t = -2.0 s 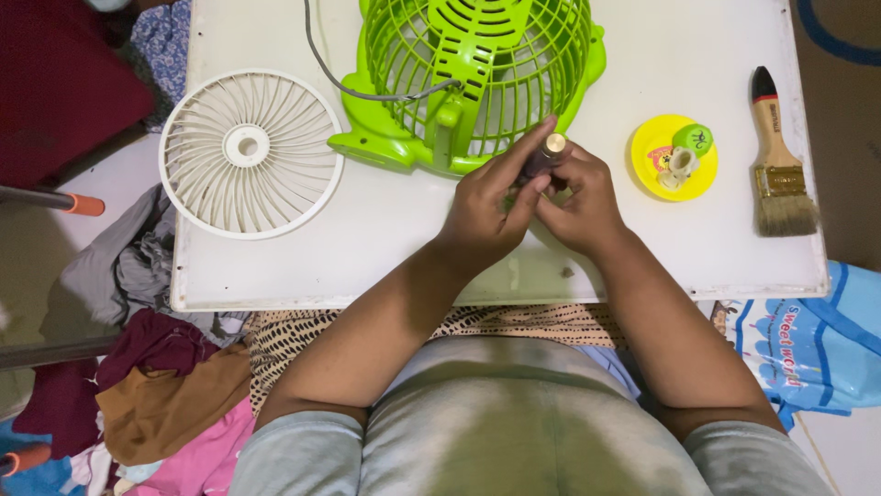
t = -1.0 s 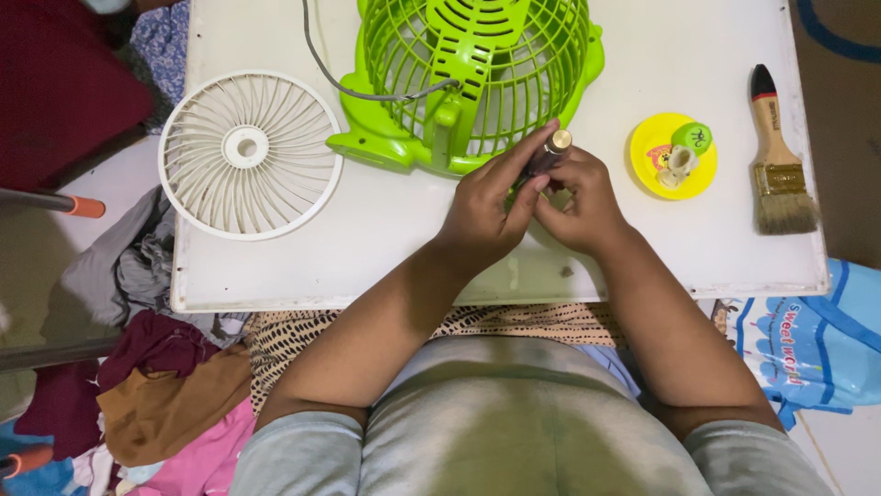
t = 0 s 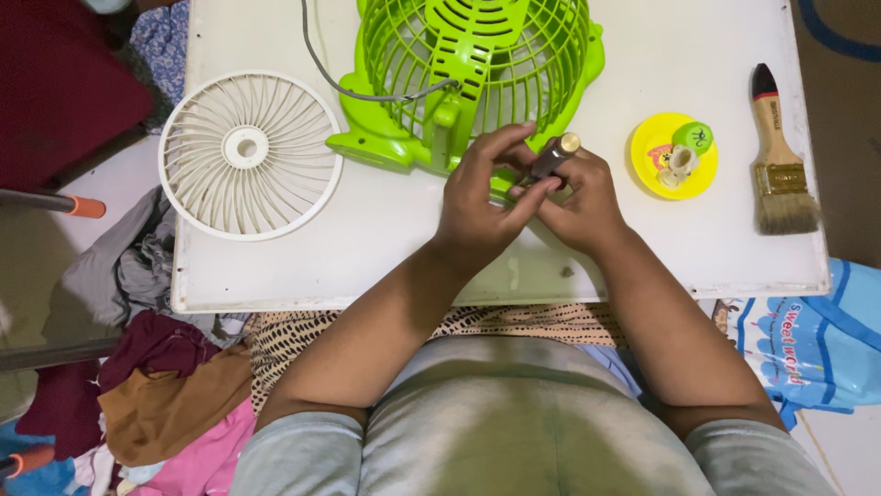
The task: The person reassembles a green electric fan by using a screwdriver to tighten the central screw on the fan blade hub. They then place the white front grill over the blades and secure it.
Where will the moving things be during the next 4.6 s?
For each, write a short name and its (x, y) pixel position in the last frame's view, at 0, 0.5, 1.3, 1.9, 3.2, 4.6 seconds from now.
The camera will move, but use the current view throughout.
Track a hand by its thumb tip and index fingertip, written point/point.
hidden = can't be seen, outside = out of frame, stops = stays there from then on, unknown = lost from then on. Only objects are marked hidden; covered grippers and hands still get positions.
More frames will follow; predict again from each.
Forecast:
screwdriver with brass cap: (546, 163) (542, 151) (549, 169) (546, 167) (552, 163) (540, 224)
left hand: (551, 184)/(526, 125) (537, 176)/(526, 124) (548, 190)/(524, 125) (549, 192)/(518, 125) (542, 184)/(519, 126) (503, 214)/(555, 176)
right hand: (524, 191)/(523, 172) (528, 185)/(520, 162) (517, 192)/(514, 163) (523, 190)/(522, 172) (520, 188)/(517, 165) (581, 89)/(595, 27)

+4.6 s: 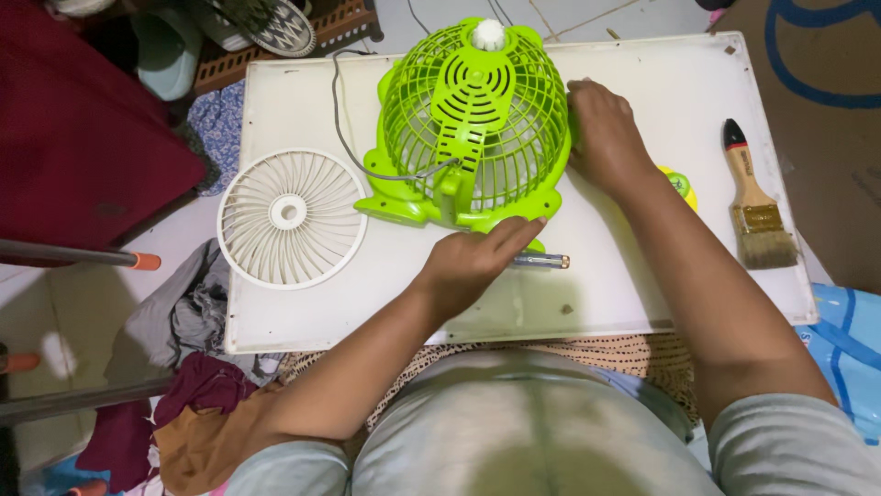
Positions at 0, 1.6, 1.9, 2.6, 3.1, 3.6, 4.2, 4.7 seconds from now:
green frog-shaped fan: (471, 131) (530, 157) (508, 155) (485, 156) (478, 155) (480, 154) (486, 163) (481, 166)
screwdriver with brass cap: (530, 259) (378, 256) (356, 274) (334, 257) (332, 254) (326, 252) (338, 261) (278, 230)
left hand: (497, 252)/(539, 216) (461, 222)/(388, 179) (432, 255)/(370, 215) (396, 266)/(352, 235) (389, 267)/(348, 237) (383, 264)/(341, 234) (397, 283)/(354, 245) (303, 249)/(292, 211)
right hand: (561, 142)/(567, 92) (531, 9)/(528, 21) (443, 25)/(444, 30) (374, 78)/(375, 66) (488, 69)/(504, 22) (590, 165)/(627, 104) (576, 195)/(608, 132) (625, 164)/(657, 122)

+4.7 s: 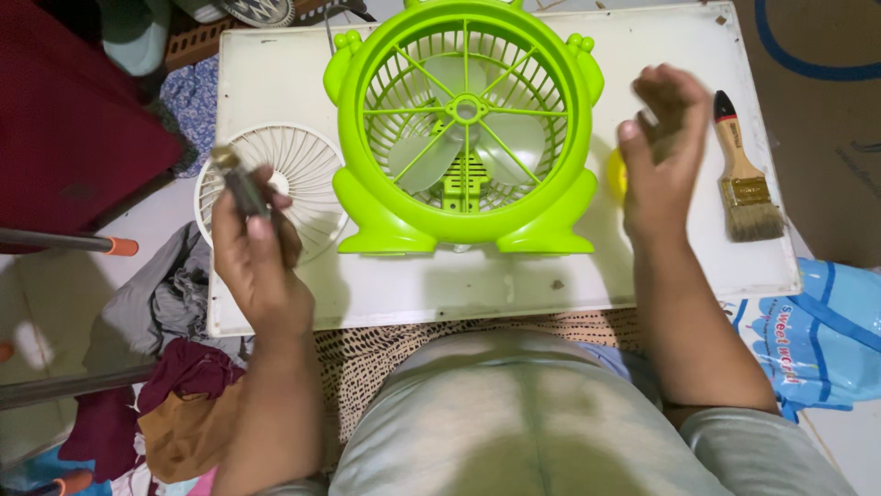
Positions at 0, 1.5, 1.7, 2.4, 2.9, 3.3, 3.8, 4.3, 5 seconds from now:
screwdriver with brass cap: (248, 193) (696, 129) (691, 129) (717, 67) (490, 67) (499, 84) (655, 56) (733, 83) (787, 126)
small white plastic hub: hidden (641, 175) (641, 174) (613, 105) (470, 93) (466, 101) (463, 105) (458, 102) (448, 98)
left hand: (276, 213)/(263, 172) (630, 232)/(646, 207) (610, 227)/(623, 200) (445, 148)/(442, 108) (445, 86)/(436, 18) (460, 109)/(458, 49) (462, 124)/(467, 57) (461, 119)/(461, 53) (459, 113)/(459, 56)
right hand: (620, 121)/(655, 75) (651, 169)/(690, 173) (650, 170)/(686, 170) (636, 97)/(695, 90) (473, 99)/(494, 82) (481, 116)/(493, 107) (600, 64)/(620, 80) (736, 100)/(760, 93) (772, 135)/(764, 138)

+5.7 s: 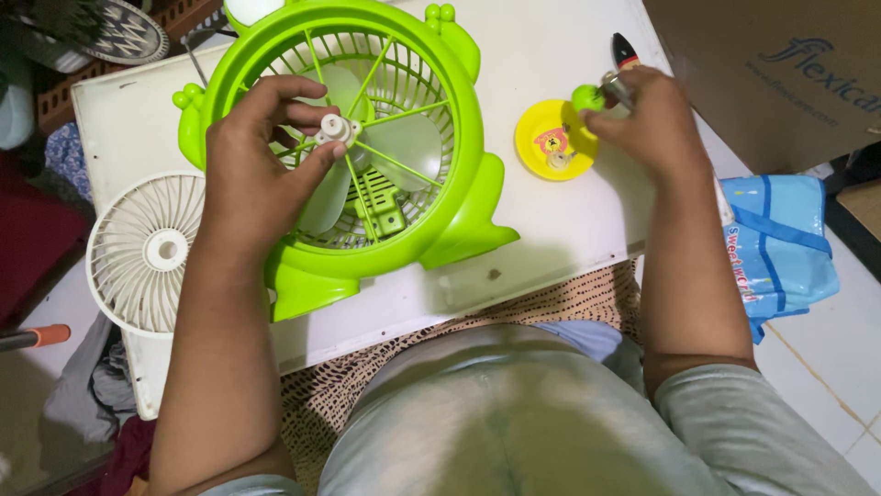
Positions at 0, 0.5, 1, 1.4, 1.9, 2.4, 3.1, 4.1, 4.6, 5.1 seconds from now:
screwdriver with brass cap: (619, 91) (583, 108) (584, 135) (574, 132) (579, 136) (580, 136) (441, 68) (373, 108) (402, 4) (387, 60)
small round green cap: (588, 99) (552, 129) (545, 148) stops
left hand: (341, 146)/(320, 94) (339, 146)/(319, 95) (341, 147)/(320, 97) (339, 147)/(319, 96) (337, 150)/(316, 99) (341, 149)/(319, 96) (351, 156)/(328, 101) (351, 153)/(328, 106) (349, 153)/(327, 107) (350, 158)/(350, 123)
right hand: (588, 121)/(609, 99) (560, 145)/(576, 114) (570, 152)/(582, 136) (579, 162)/(583, 143) (582, 160)/(590, 144) (580, 159)/(584, 140) (420, 111)/(421, 85) (377, 141)/(364, 115) (392, 31)/(391, 29) (393, 23)/(402, 38)

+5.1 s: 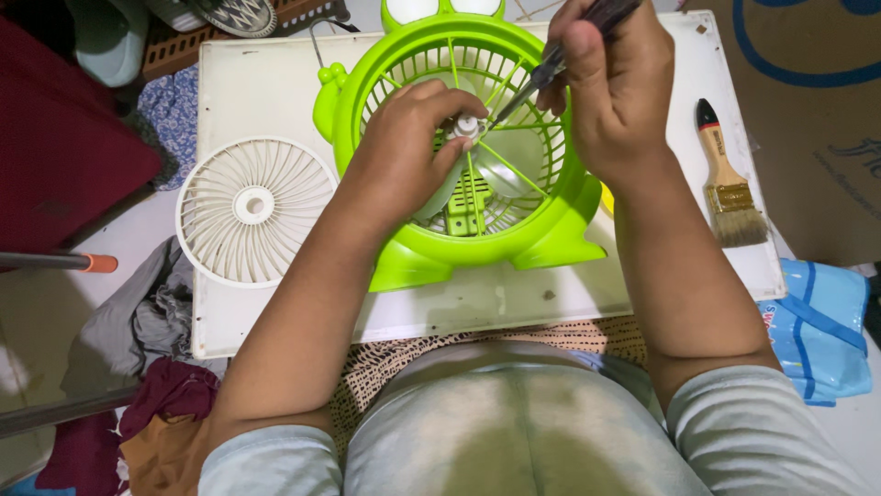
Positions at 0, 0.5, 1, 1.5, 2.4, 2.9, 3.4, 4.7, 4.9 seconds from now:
screwdriver with brass cap: (553, 62) (538, 61) (504, 45) (521, 22) (510, 39) (515, 54) (509, 52) (521, 59) (527, 64)
left hand: (466, 146)/(480, 113) (468, 146)/(481, 114) (490, 119)/(479, 49) (506, 67)/outside (504, 77)/(460, 2) (507, 96)/(467, 10) (499, 100)/(460, 12) (512, 98)/(473, 13) (506, 102)/(477, 10)
right hand: (581, 30)/(567, 46) (549, 29)/(546, 53) (491, 14)/(507, 25) (503, 28)/(525, 9) (521, 49)/(489, 31) (489, 79)/(516, 46) (490, 79)/(497, 64) (515, 86)/(512, 45) (541, 79)/(505, 47)

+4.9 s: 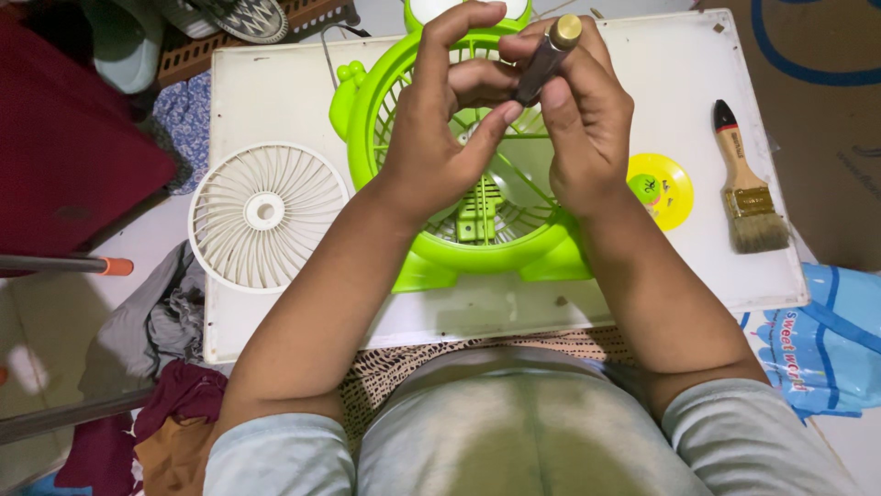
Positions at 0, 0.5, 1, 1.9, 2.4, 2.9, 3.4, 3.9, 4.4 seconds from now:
left hand: (517, 111)/(488, 21) (521, 114)/(494, 26) (519, 110)/(502, 30) (518, 115)/(505, 32) (521, 120)/(496, 34) (519, 119)/(499, 41) (518, 115)/(502, 38) (521, 114)/(491, 23) (511, 116)/(496, 26)
right hand: (552, 91)/(516, 57) (498, 99)/(536, 85) (540, 87)/(514, 62) (530, 90)/(527, 69) (526, 96)/(548, 61) (498, 100)/(527, 81) (516, 91)/(535, 53) (498, 90)/(510, 69) (499, 75)/(547, 78)

